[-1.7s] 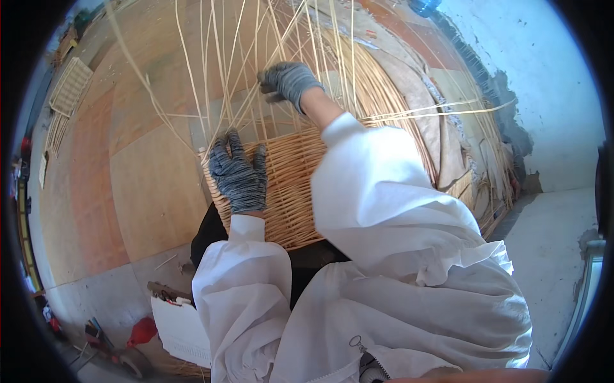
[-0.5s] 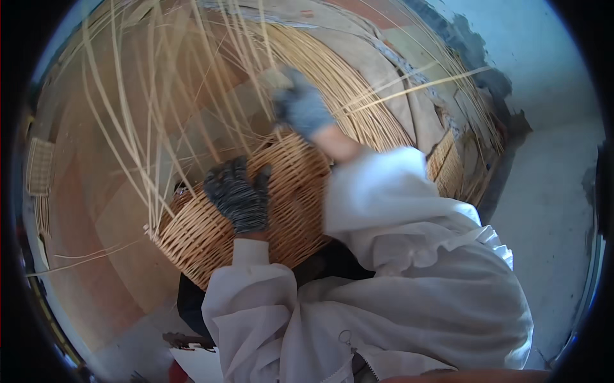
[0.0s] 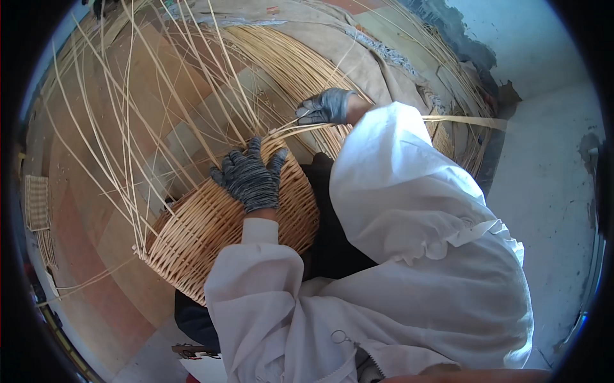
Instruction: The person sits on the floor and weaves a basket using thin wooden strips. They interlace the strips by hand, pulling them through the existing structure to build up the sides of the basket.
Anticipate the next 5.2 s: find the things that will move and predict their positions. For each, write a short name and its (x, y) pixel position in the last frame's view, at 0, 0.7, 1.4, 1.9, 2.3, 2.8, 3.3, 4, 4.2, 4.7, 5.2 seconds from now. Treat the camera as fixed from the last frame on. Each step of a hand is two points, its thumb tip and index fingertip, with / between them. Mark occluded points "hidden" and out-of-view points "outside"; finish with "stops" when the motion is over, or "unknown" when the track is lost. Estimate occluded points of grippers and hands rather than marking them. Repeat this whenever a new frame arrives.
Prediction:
partly woven wicker basket: (233, 218) (256, 198) (213, 245) (217, 245) (225, 232) (223, 231) (210, 243) (214, 238) (217, 239) (226, 223) (244, 216)
left hand: (283, 154)/(251, 140) (223, 86)/(222, 91) (146, 258)/(144, 253) (145, 246)/(146, 243) (207, 215)/(167, 203) (215, 198)/(182, 186) (247, 184)/(226, 164) (196, 222)/(159, 204) (206, 216)/(166, 202) (159, 191)/(135, 185) (233, 171)/(195, 163)
right hand: (299, 114)/(291, 121) (257, 166)/(254, 136) (155, 194)/(161, 192) (190, 179)/(190, 185) (194, 170)/(194, 172) (190, 126)/(189, 115) (219, 108)/(206, 88) (167, 153)/(172, 151) (135, 137)/(130, 118) (231, 126)/(229, 127) (242, 126)/(239, 113)

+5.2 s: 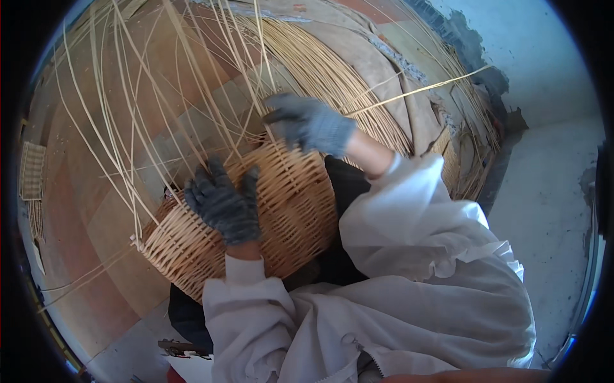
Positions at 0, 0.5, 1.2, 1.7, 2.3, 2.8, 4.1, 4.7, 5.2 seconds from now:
partly woven wicker basket: (257, 218) (241, 219) (215, 253) (225, 247) (225, 239) (219, 243) (225, 243) (229, 231) (234, 224)
left hand: (252, 170)/(211, 154) (308, 147)/(279, 127) (158, 240)/(135, 238) (157, 238)/(141, 234) (145, 242)/(145, 224) (145, 255)/(147, 226) (168, 235)/(152, 225) (226, 190)/(192, 178) (278, 156)/(254, 135)
right hand: (272, 123)/(267, 109) (322, 90)/(322, 78) (154, 157)/(159, 156) (175, 165)/(177, 162) (190, 157)/(183, 161) (192, 188)/(188, 181) (183, 228)/(166, 215) (177, 117)/(177, 98) (243, 95)/(243, 66)

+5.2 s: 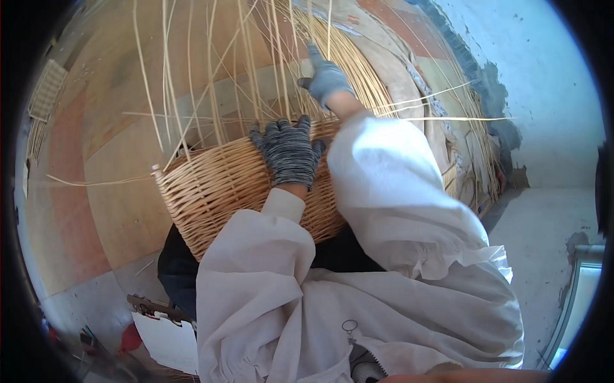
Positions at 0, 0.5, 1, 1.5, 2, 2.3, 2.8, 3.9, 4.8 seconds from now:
partly woven wicker basket: (257, 191) (252, 203) (236, 209) (253, 199) (256, 204) (247, 201) (235, 209) (243, 206) (235, 202)
left hand: (317, 141)/(300, 117) (207, 189)/(179, 177) (167, 194)/(152, 181) (230, 159)/(203, 142) (200, 188)/(176, 177) (186, 181)/(166, 172) (186, 180)/(166, 169) (154, 178)/(153, 176) (151, 178)/(161, 175)
right hand: (300, 79)/(306, 54) (208, 126)/(212, 121) (230, 129)/(225, 133) (283, 108)/(278, 105) (351, 124)/(361, 103) (189, 176)/(185, 168) (198, 151)/(201, 156) (247, 160)/(242, 150) (170, 142)/(165, 126)

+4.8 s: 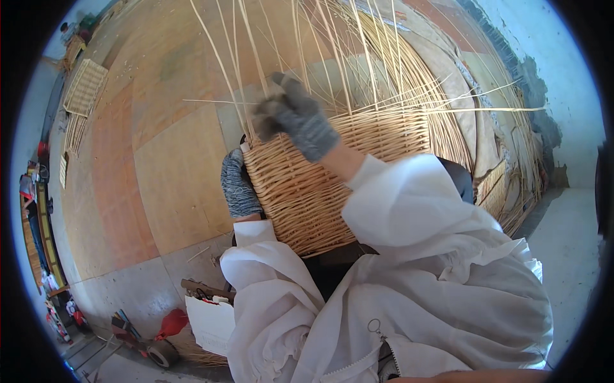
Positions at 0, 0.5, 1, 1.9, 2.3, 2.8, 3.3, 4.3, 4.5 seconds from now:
partly woven wicker basket: (321, 182) (335, 181) (336, 182) (311, 189) (355, 179) (345, 168) (356, 168) (389, 169) (447, 153)
left hand: (232, 156)/(241, 154) (309, 145)/(287, 128) (287, 153)/(247, 136) (258, 134)/(253, 132) (291, 154)/(259, 135) (298, 106)/(275, 114) (304, 109)/(288, 110) (489, 229)/(494, 201) (528, 203)/(547, 152)
right hand: (265, 117)/(258, 102) (312, 101)/(305, 91) (394, 88)/(401, 63) (267, 80)/(265, 59) (434, 136)/(435, 131) (395, 147)/(407, 135) (400, 149)/(413, 128) (497, 118)/(486, 105) (528, 123)/(511, 102)

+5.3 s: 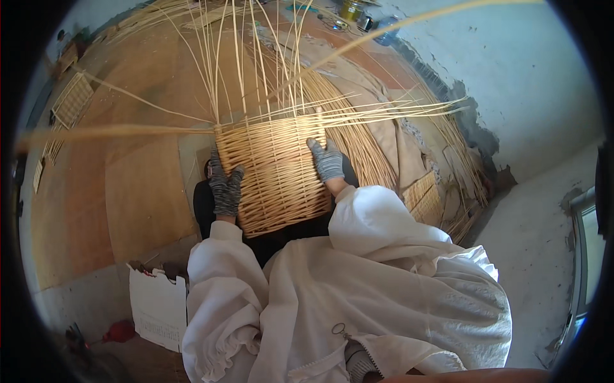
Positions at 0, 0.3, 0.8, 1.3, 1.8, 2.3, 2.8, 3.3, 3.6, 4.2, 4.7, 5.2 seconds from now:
partly woven wicker basket: (275, 174) (267, 171) (260, 175) (261, 178) (263, 173) (274, 164) (272, 170) (276, 171) (271, 170) (276, 166) (263, 150) (271, 162)
left hand: (238, 168)/(219, 150) (235, 147)/(217, 129) (227, 150)/(209, 136) (232, 148)/(216, 137) (230, 145)/(218, 137) (274, 136)/(255, 110) (271, 132)/(253, 111) (254, 113)/(249, 114) (284, 113)/(268, 124) (306, 113)/(304, 106) (366, 123)/(363, 118) (279, 87)/(277, 86)
right hand: (308, 144)/(322, 137) (277, 118)/(275, 118) (237, 112)/(245, 97) (220, 133)/(226, 123) (238, 104)/(239, 110) (256, 67)/(258, 60) (251, 63)/(248, 39) (331, 81)/(324, 80) (335, 102)/(328, 102) (359, 102)/(349, 105) (304, 111)/(301, 111) (286, 121)/(289, 116)

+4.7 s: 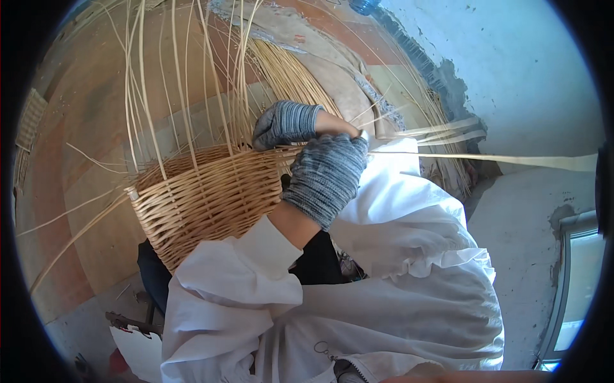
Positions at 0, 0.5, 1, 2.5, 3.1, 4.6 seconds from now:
partly woven wicker basket: (213, 206) (226, 222) (208, 236) (213, 232) (204, 225) (206, 232)
left hand: (354, 164)/(349, 152) (227, 101)/(225, 98) (140, 213)/(127, 210) (144, 186)/(138, 185) (161, 143)/(158, 145) (149, 213)/(130, 202)
right hand: (264, 141)/(260, 138) (239, 156)/(244, 143) (213, 176)/(204, 165) (221, 122)/(220, 116) (225, 121)/(223, 117) (223, 168)/(223, 149)

